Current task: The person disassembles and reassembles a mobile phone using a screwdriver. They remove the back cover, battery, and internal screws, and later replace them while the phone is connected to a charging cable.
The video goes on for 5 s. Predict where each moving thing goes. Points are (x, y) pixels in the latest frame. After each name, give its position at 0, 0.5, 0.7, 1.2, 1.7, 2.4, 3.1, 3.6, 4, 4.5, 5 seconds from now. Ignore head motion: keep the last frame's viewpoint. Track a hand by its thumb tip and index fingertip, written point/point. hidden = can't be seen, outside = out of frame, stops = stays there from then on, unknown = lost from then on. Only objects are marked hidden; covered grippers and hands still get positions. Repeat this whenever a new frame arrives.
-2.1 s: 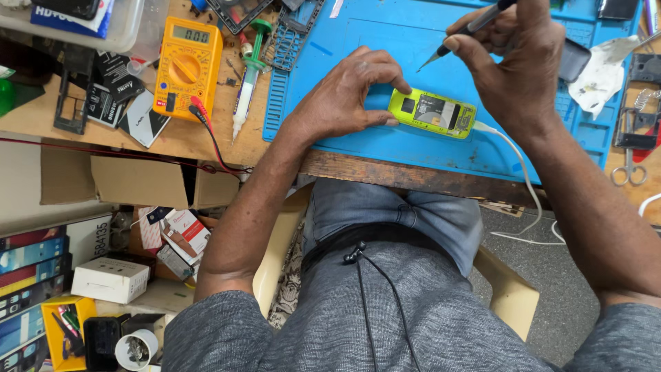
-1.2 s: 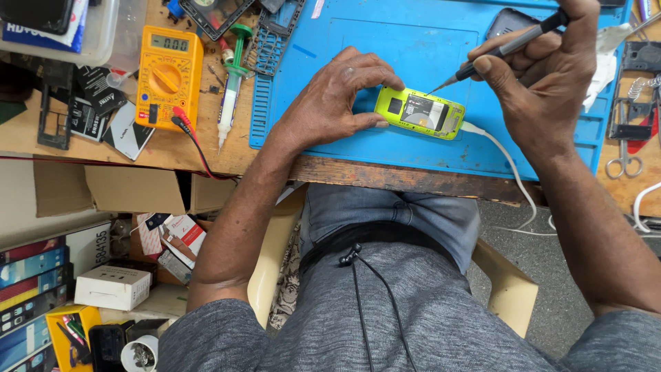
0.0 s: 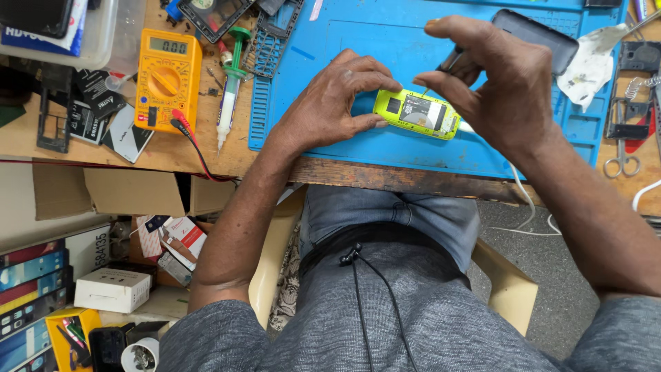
lime green and black keypad phone: (417, 114) (416, 115) (416, 118) (415, 116) (422, 115) (424, 118) (451, 75) (459, 39) outside outside outside
black and silver precision screwdriver: (450, 62) (455, 60) (447, 63) (457, 57) (469, 65) (484, 66) hidden hidden (535, 120) stops
white charging cable: (518, 182) (518, 182) (518, 182) (518, 182) (518, 182) (522, 195) (525, 208) (491, 198) (497, 167) (493, 156) (494, 161)
left hand: (381, 129)/(397, 89) (380, 127)/(395, 89) (379, 128)/(394, 93) (378, 128)/(395, 91) (382, 128)/(399, 89) (387, 132)/(402, 95) (461, 6)/(432, 21) (458, 5)/outside (457, 12)/outside outside (464, 7)/outside
right hand: (427, 80)/(433, 24) (429, 75)/(449, 22) (431, 80)/(443, 29) (439, 77)/(454, 16) (450, 89)/(453, 21) (441, 96)/(473, 18) (494, 103)/(494, 63) (477, 61)/(467, 47) (499, 6)/outside outside outside

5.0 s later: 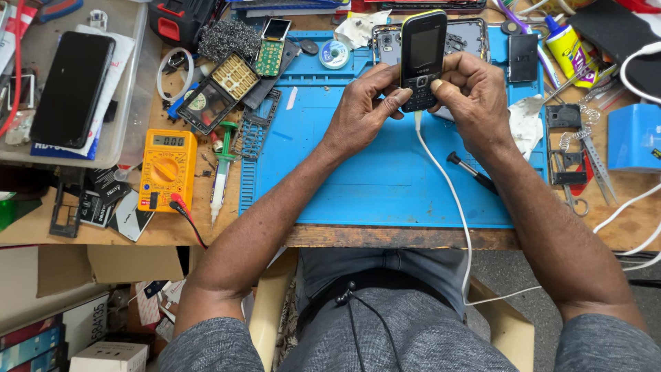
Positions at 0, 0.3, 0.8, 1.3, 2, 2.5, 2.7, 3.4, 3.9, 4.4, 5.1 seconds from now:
lime green and black keypad phone: (422, 60) (420, 61) (414, 64) (415, 66) (385, 77) (401, 95) (403, 99) (394, 91) (395, 94) (389, 134) (383, 101)
flat black and silver phone battery: hidden hidden hidden hidden (390, 85) (406, 105) (408, 108) (475, 68) (512, 57) (492, 36) (423, 112)
white charging cable: (461, 209) (461, 208) (460, 209) (459, 210) (422, 211) (400, 228) (398, 229) (390, 229) (389, 225) (381, 250) (387, 245)
left hand: (409, 94)/(416, 67) (408, 93)/(415, 67) (403, 83)/(410, 74) (406, 86)/(410, 78) (363, 64)/(402, 53) (384, 80)/(422, 103) (389, 84)/(418, 111) (371, 74)/(416, 65) (375, 70)/(421, 67) (403, 121)/(396, 89) (436, 116)/(445, 100)
right hand: (437, 82)/(429, 74) (435, 83)/(429, 75) (429, 86)/(422, 77) (431, 88)/(422, 79) (408, 107)/(404, 86) (426, 98)/(419, 66) (426, 103)/(419, 68) (473, 70)/(482, 56) (527, 60)/(526, 45) (495, 54)/(504, 45) (660, 130)/outside

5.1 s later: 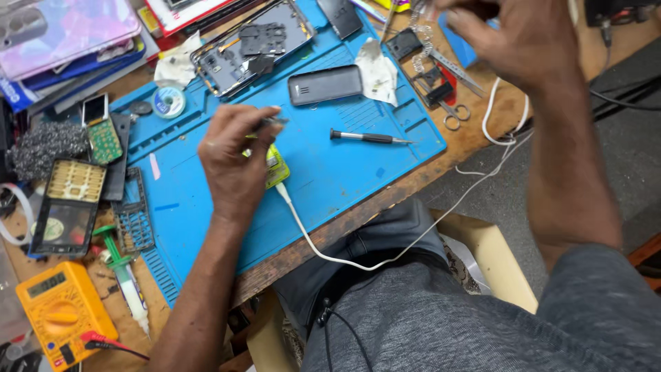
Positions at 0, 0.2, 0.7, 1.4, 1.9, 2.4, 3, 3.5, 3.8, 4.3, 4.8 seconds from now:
flat black and silver phone battery: (268, 125) (287, 132) (296, 129) (283, 135) stops
long metal tweezers: (452, 68) (447, 68) (467, 69) (337, 93) (331, 105) (326, 100) (326, 107) (319, 108) (320, 105) (326, 89) (322, 105)
left hand: (277, 126)/(273, 108) (303, 132)/(297, 114) (306, 133)/(301, 124) (299, 140)/(291, 135) (301, 139)/(292, 137) stops
right hand: (466, 30)/(463, 20) (469, 84)/(465, 67) (486, 85)/(482, 60) (299, 123)/(298, 115) (297, 127)/(296, 121) (292, 127)/(295, 122) (293, 128)/(294, 123) (289, 128)/(291, 124) (294, 128)/(294, 126) (292, 122)/(295, 115) (286, 129)/(287, 125)

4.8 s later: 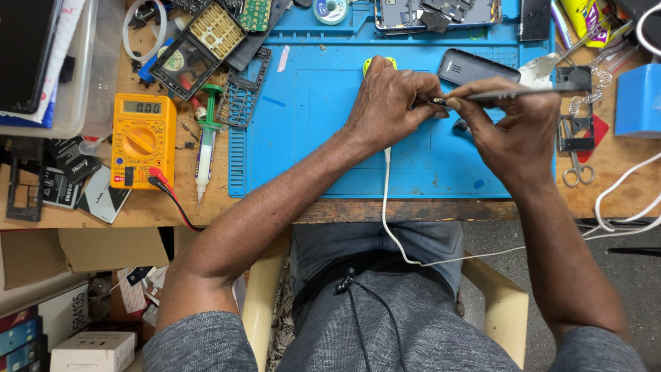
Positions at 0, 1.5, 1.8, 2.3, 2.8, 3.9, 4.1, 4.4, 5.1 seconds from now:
long metal tweezers: (508, 93) (511, 85) (516, 81) (511, 90) stops

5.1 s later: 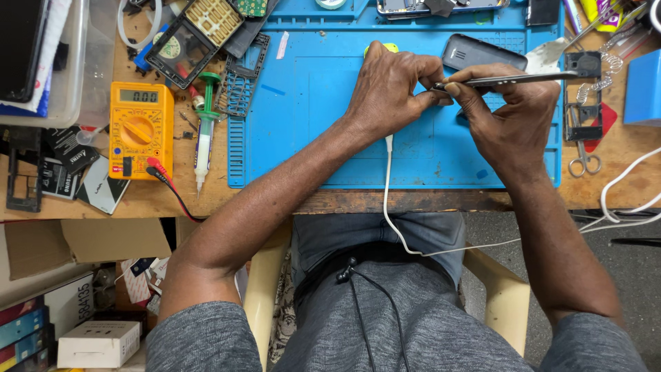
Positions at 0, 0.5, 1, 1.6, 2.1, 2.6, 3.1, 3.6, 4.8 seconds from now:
lime green and black keypad phone: (389, 49) (389, 49) (389, 49) (389, 49) (389, 49) (389, 49) (389, 49) (416, 75) (411, 62)
flat black and silver phone battery: (438, 87) (439, 89) (439, 89) (443, 89) (440, 89) (450, 81) (450, 72) (492, 71) (410, 75)
long metal tweezers: (510, 80) (515, 82) (513, 83) (525, 80) (515, 87) (592, 122) (567, 110) stops
white charging cable: (389, 221) (389, 221) (389, 221) (389, 221) (389, 221) (389, 221) (389, 221) (362, 215) (373, 210)
left hand: (451, 100)/(436, 91) (452, 103)/(435, 94) (451, 101)/(436, 92) (451, 103)/(435, 94) (449, 102)/(434, 93) (456, 82)/(455, 60) (440, 71)/(438, 50) (407, 111)/(413, 33) (383, 57)/(408, 32)
right hand: (451, 84)/(457, 82) (458, 84)/(462, 84) (456, 85)/(461, 86) (460, 83)/(468, 82) (458, 87)/(462, 84) (563, 145)/(584, 122) (461, 80)/(472, 61) (490, 80)/(499, 60) (414, 70)/(418, 55)

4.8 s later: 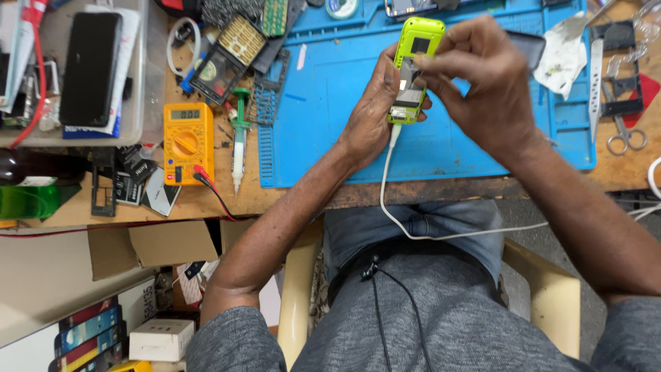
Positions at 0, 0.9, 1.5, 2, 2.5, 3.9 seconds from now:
lime green and black keypad phone: (414, 70) outside outside (452, 12) stops
white charging cable: (386, 211) (469, 204) (486, 199) (483, 206) (482, 203) (476, 200)
left hand: (385, 69)/(410, 43) outside (431, 10)/(440, 1) (435, 24)/(439, 18) (438, 22)/(445, 15) (433, 19)/(440, 11)
right hand: (415, 77)/(416, 64) (468, 7)/(449, 14) (472, 22)/(453, 21) (472, 19)/(455, 16) (469, 19)/(455, 28) (469, 15)/(451, 21)

